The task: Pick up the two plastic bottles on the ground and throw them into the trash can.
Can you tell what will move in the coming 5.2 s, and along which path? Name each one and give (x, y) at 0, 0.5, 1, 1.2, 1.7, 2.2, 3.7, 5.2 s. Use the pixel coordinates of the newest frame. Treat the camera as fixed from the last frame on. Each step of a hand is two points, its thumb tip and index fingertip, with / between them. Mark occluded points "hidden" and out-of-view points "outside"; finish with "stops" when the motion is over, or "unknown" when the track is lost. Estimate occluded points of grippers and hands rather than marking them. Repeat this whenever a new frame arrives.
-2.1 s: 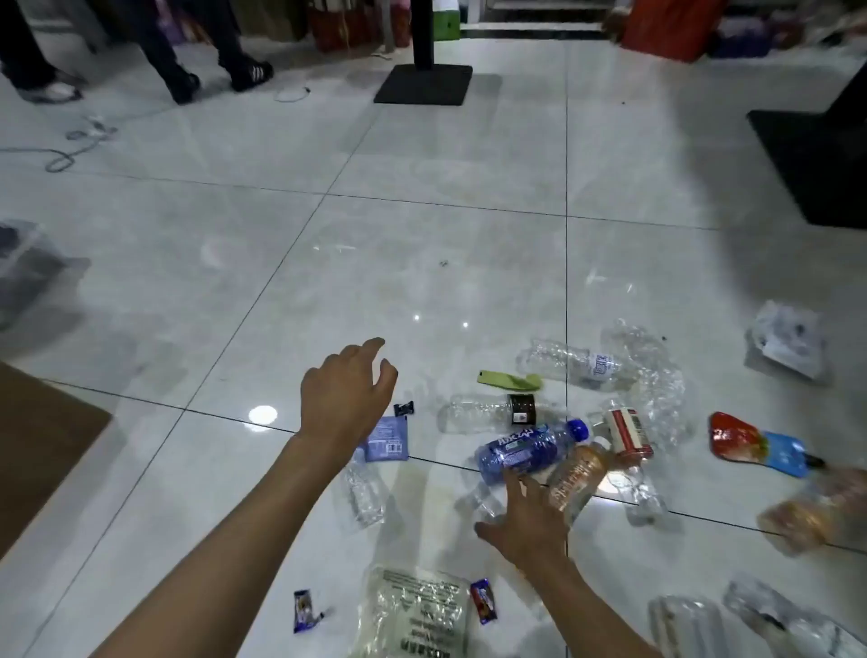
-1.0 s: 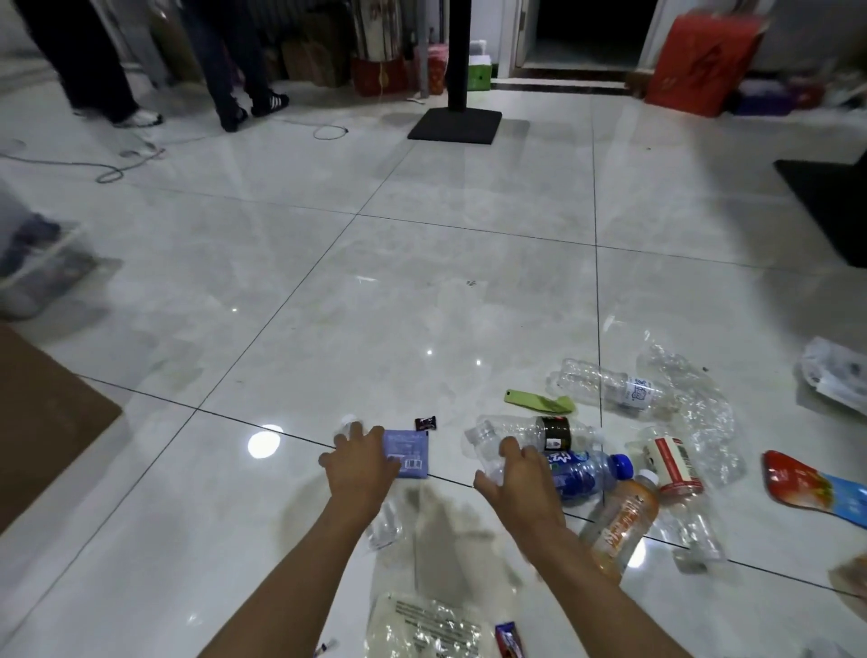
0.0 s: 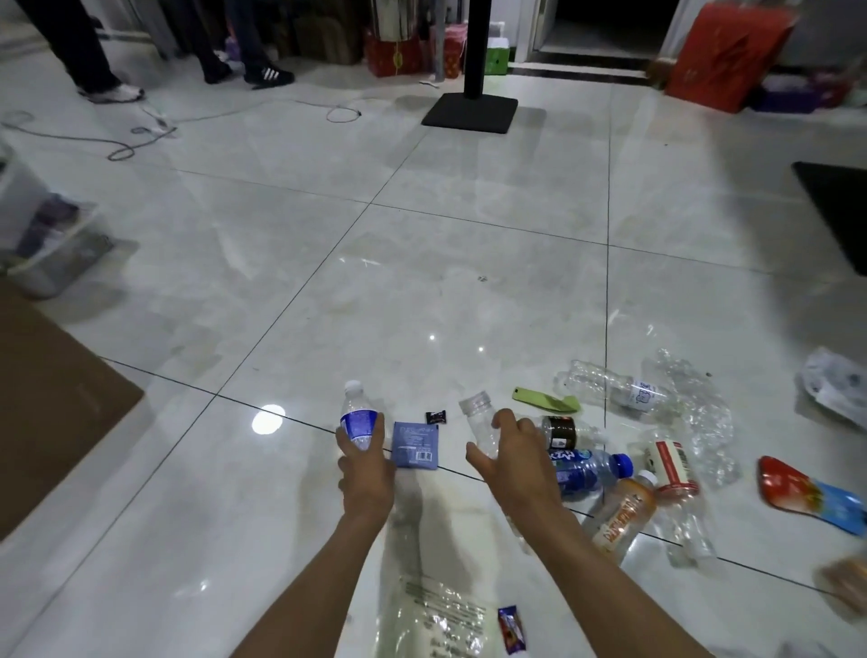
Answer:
small water bottle with blue label: (360, 430) (210, 276) hidden hidden hidden hidden hidden outside
clear bottle with white cap: (486, 434) (479, 284) hidden hidden hidden hidden hidden outside
left hand: (379, 462)/(373, 417) (229, 350)/(230, 226) unknown
right hand: (471, 440)/(495, 420) (438, 267)/(492, 241) unknown

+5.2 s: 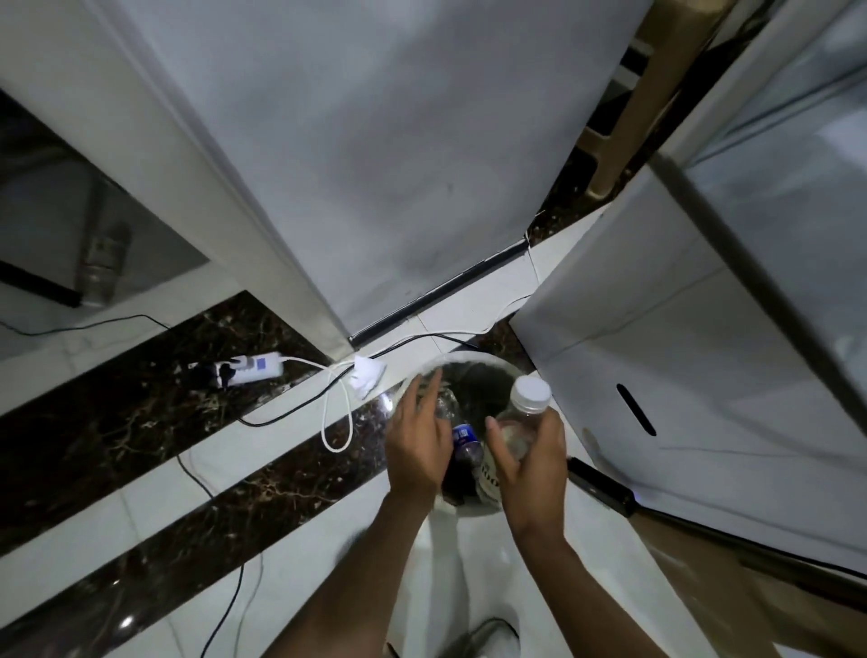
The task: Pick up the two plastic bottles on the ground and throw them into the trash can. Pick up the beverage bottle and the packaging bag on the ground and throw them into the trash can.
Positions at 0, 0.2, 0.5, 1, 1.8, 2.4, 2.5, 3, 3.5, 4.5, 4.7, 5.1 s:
clear bottle with white cap: (512, 437) (496, 417) (502, 408) (467, 424) (467, 424) (467, 424) (467, 424) hidden hidden hidden hidden hidden
left hand: (434, 413)/(435, 372) (439, 390)/(437, 345) (417, 390)/(417, 363) (441, 405)/(443, 366) (694, 431)/(623, 328) unknown
right hand: (489, 419)/(519, 399) (468, 401)/(501, 381) (475, 406)/(501, 389) (494, 450)/(509, 423) (748, 479)/(753, 393) unknown

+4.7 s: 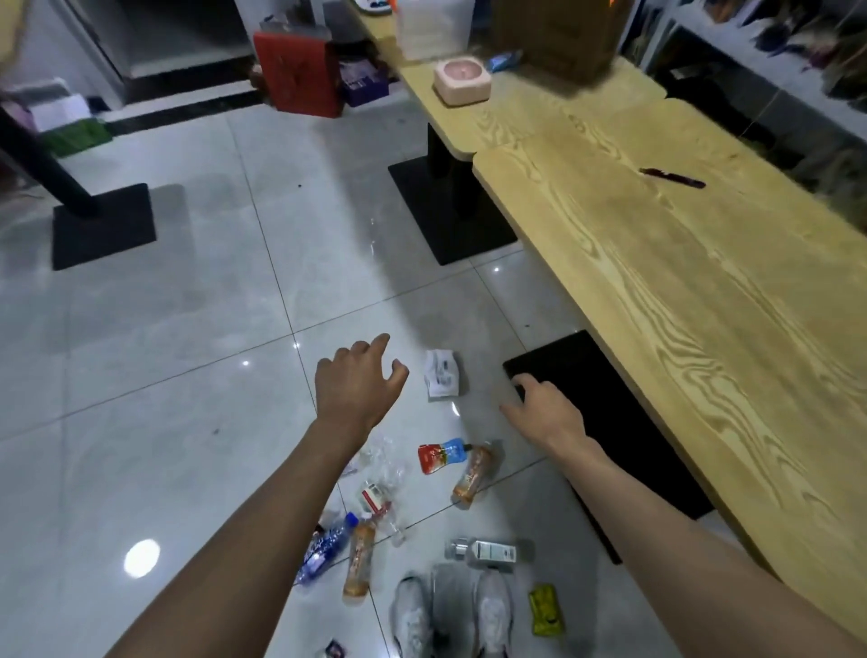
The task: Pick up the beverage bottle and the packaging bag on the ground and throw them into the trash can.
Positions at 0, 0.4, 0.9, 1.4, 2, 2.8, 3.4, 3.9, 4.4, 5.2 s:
orange drink bottle: (471, 476) (471, 476) (467, 485) (470, 482) (479, 470) (466, 463) (428, 423) (355, 291) (213, 385) hidden
red and blue spouted pouch: (443, 454) (443, 454) (443, 454) (443, 454) (448, 453) (435, 441) (363, 401) (202, 263) outside hidden
left hand: (393, 357)/(382, 330) (402, 416)/(394, 400) (420, 420)/(415, 405) (443, 444)/(436, 424) (454, 461)/(446, 441) (441, 437)/(430, 431) (368, 393)/(357, 393) (211, 248)/(179, 244) outside unknown
right hand: (501, 399)/(517, 377) (476, 442)/(484, 428) (458, 459)/(470, 445) (465, 459)/(469, 446) (468, 449)/(474, 435) (457, 443)/(464, 427) (408, 405)/(410, 379) (306, 261)/(302, 209) (48, 339)/(2, 207) unknown

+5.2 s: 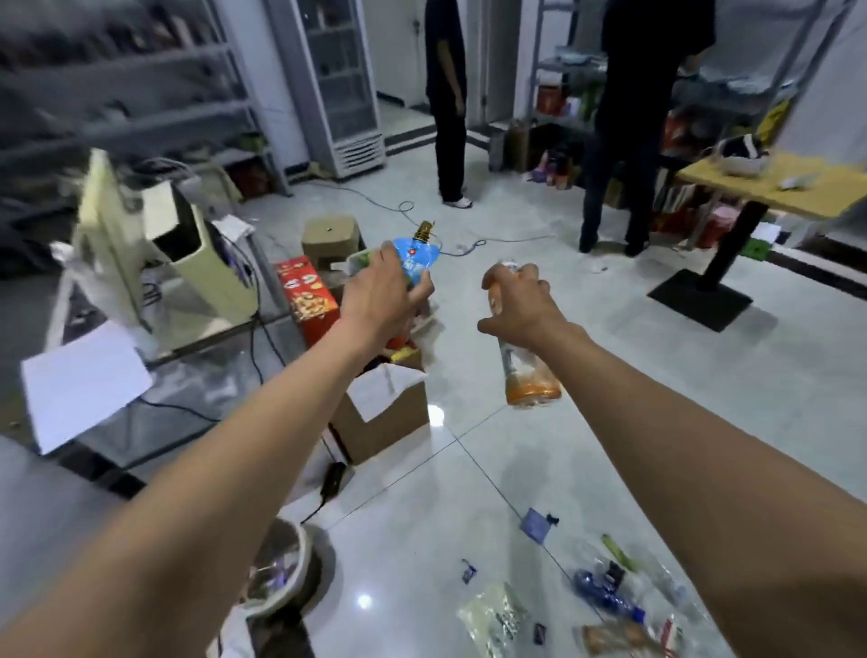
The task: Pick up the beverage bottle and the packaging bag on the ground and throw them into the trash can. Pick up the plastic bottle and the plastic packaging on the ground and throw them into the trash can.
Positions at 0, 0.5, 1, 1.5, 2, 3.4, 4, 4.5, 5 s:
orange drink bottle: (524, 353) (288, 328) (130, 347) (68, 454) (181, 525) (258, 559) stops
red and blue spouted pouch: (412, 271) (164, 302) outside outside (105, 541) hidden hidden (241, 587) (241, 587)
left hand: (424, 270)/(386, 253) (190, 299)/(151, 293) (20, 345)/outside outside (126, 535)/(97, 558) (247, 584)/(246, 589) (225, 546)/(212, 540) (182, 505)/(160, 501) (225, 444)/(208, 430)
right hand: (482, 324)/(488, 286) (239, 310)/(236, 276) (75, 343)/(61, 315) (16, 464)/outside (155, 532)/(133, 519) (252, 573)/(231, 565) (228, 548)/(227, 528) (206, 504)/(204, 476) (247, 438)/(256, 406)

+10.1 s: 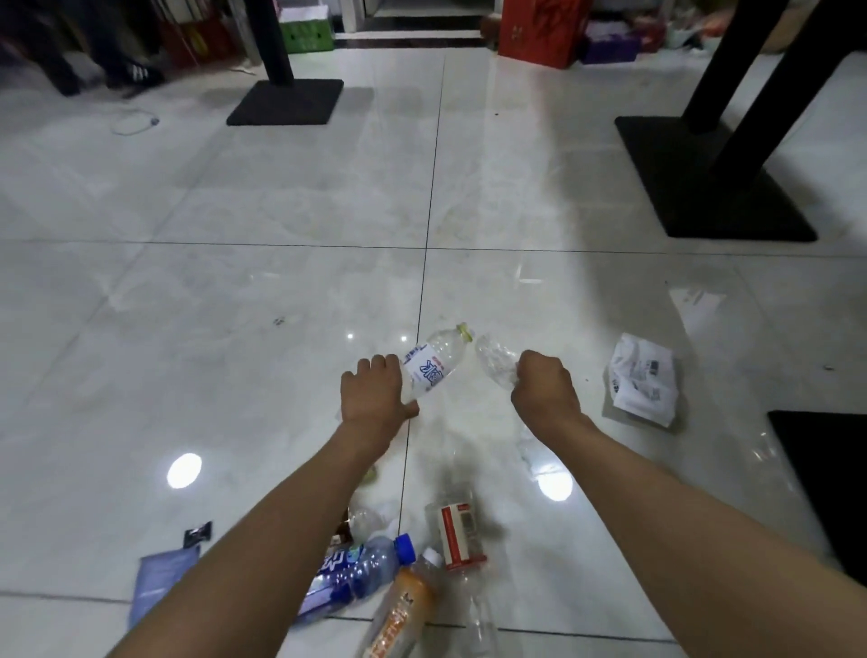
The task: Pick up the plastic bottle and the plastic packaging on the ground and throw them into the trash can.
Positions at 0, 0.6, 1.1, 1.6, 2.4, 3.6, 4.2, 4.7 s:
clear bottle with white label and green neck: (425, 366) outside hidden hidden hidden hidden hidden hidden
left hand: (417, 398)/(388, 364) outside unknown
right hand: (533, 386)/(526, 379) outside unknown

